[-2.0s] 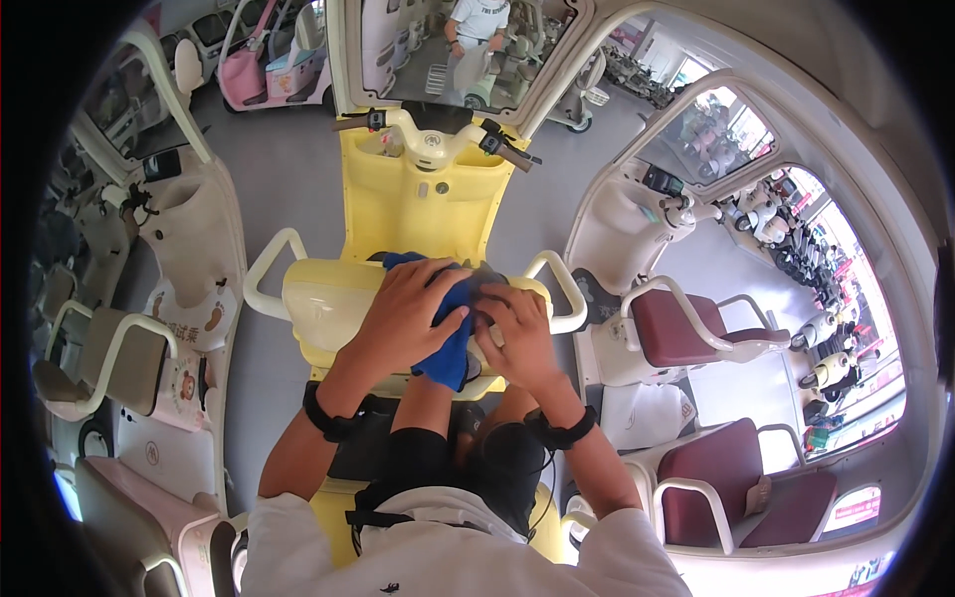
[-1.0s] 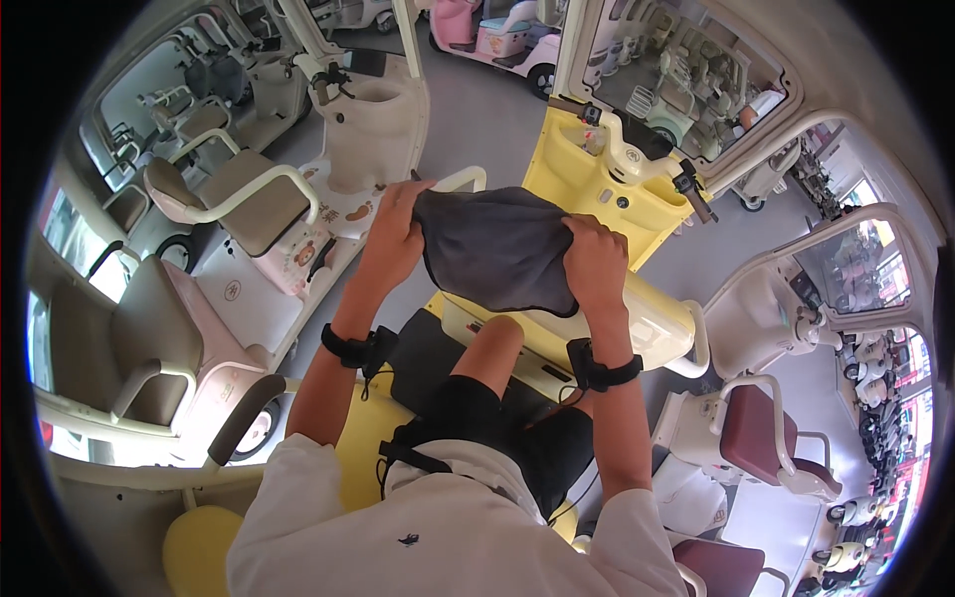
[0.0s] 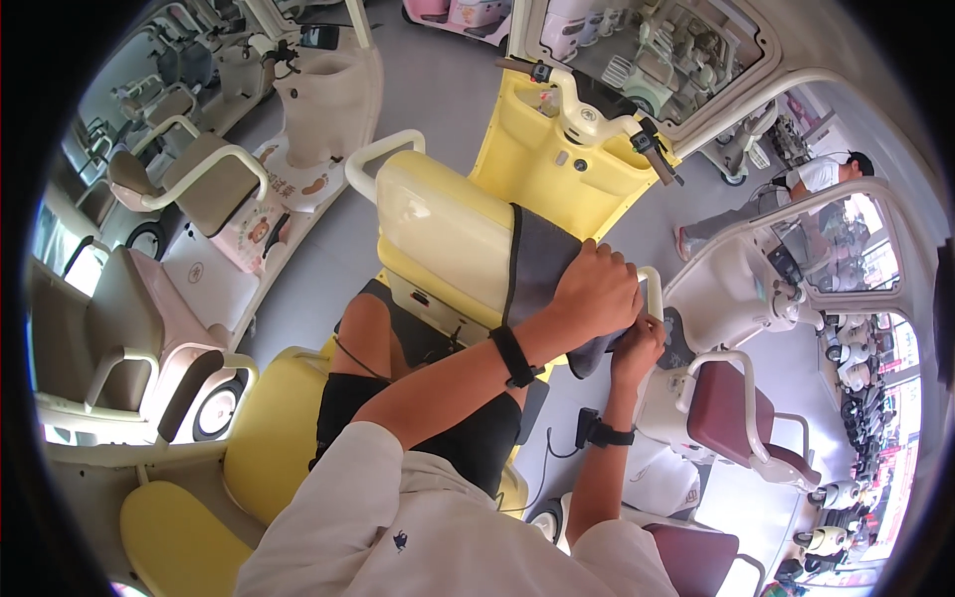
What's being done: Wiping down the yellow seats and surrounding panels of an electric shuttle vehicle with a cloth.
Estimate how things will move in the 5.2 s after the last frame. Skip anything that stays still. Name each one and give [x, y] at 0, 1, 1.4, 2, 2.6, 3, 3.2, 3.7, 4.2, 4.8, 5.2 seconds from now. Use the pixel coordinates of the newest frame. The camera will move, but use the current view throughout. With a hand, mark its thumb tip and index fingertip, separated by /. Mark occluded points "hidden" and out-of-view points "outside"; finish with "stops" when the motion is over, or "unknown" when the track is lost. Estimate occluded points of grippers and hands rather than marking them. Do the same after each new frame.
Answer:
blue and gray cleaning cloth: [552, 279] [450, 223] [423, 205] [486, 238] [476, 231] [466, 225] [453, 200] [451, 219] [558, 293] [540, 325] [521, 329]
left hand: [631, 287]/[612, 284] [426, 147]/[420, 159] [380, 156]/[388, 150] [487, 175]/[469, 178] [463, 164]/[451, 170] [470, 152]/[457, 153] [456, 138]/[453, 147] [406, 155]/[413, 140] [525, 341]/[538, 331] [525, 333]/[530, 316] [507, 329]/[521, 299]
right hand: [633, 324]/[631, 313] [462, 176]/[473, 203] [424, 185]/[452, 177] [565, 257]/[585, 246] [540, 240]/[562, 236] [477, 266]/[527, 230] [473, 190]/[522, 196] [495, 236]/[500, 218] [594, 345]/[611, 333] [570, 346]/[597, 318] [531, 347]/[563, 341]

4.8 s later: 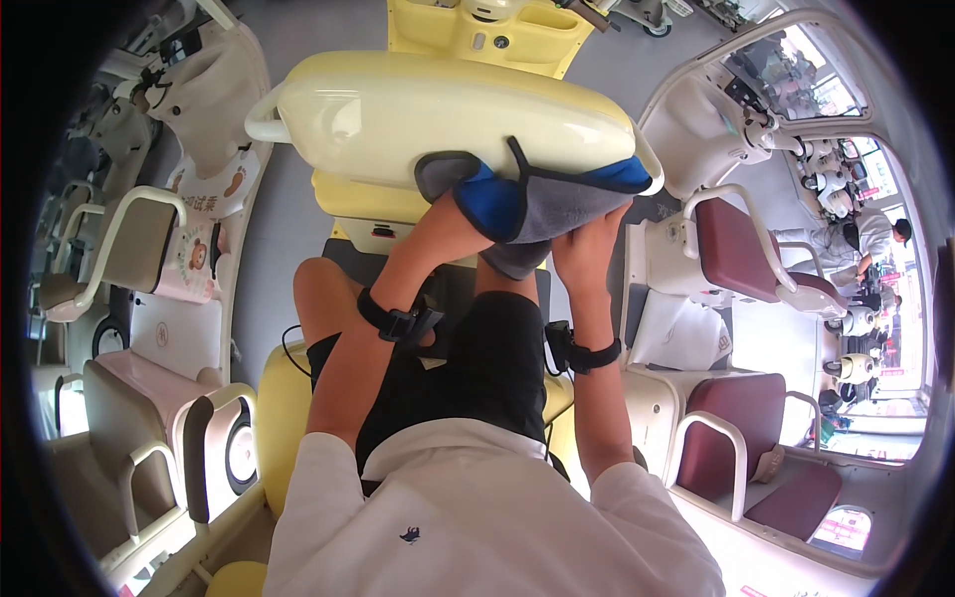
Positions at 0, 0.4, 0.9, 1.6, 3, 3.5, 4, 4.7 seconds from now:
blue and gray cleaning cloth: [530, 199] [510, 211] [403, 172] [540, 237] [557, 99] [574, 125] [488, 92] [491, 105]
left hand: [515, 214]/[513, 195] [494, 215]/[496, 178] [377, 139]/[381, 123] [537, 255]/[541, 231] [590, 111]/[581, 105] [612, 131]/[604, 123] [423, 62]/[418, 61] [409, 58]/[408, 58]
right hand: [570, 213]/[592, 171] [528, 228]/[562, 209] [449, 203]/[428, 250] [565, 242]/[561, 221] [642, 150]/[644, 137] [637, 180]/[639, 164] [545, 91]/[566, 85] [598, 105]/[596, 101]

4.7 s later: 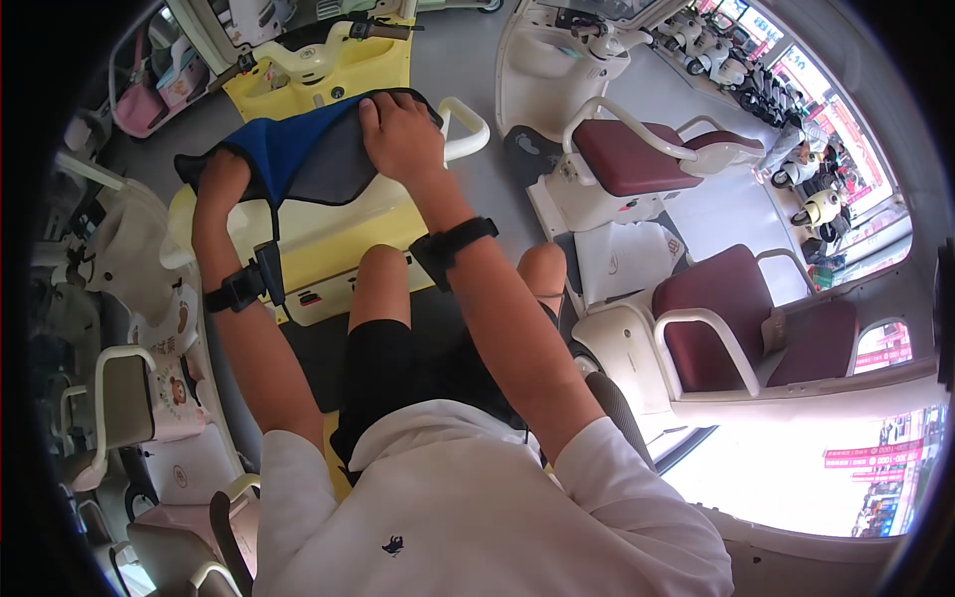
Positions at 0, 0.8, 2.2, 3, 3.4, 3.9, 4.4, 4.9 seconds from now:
blue and gray cleaning cloth: [306, 154] [293, 162] [448, 125] [648, 118] [638, 136] [612, 117] [600, 116] [583, 128]
left hand: [240, 152]/[241, 151] [218, 208]/[212, 177] [460, 139]/[440, 149] [665, 127]/[655, 114] [655, 132]/[643, 129] [643, 124]/[637, 119] [628, 129]/[615, 117] [612, 122]/[596, 118]
right hand: [366, 106]/[373, 103] [361, 108]/[364, 116] [478, 134]/[480, 140] [655, 166]/[656, 163] [642, 167]/[645, 162] [606, 153]/[607, 146] [600, 160]/[598, 151] [580, 156]/[581, 152]

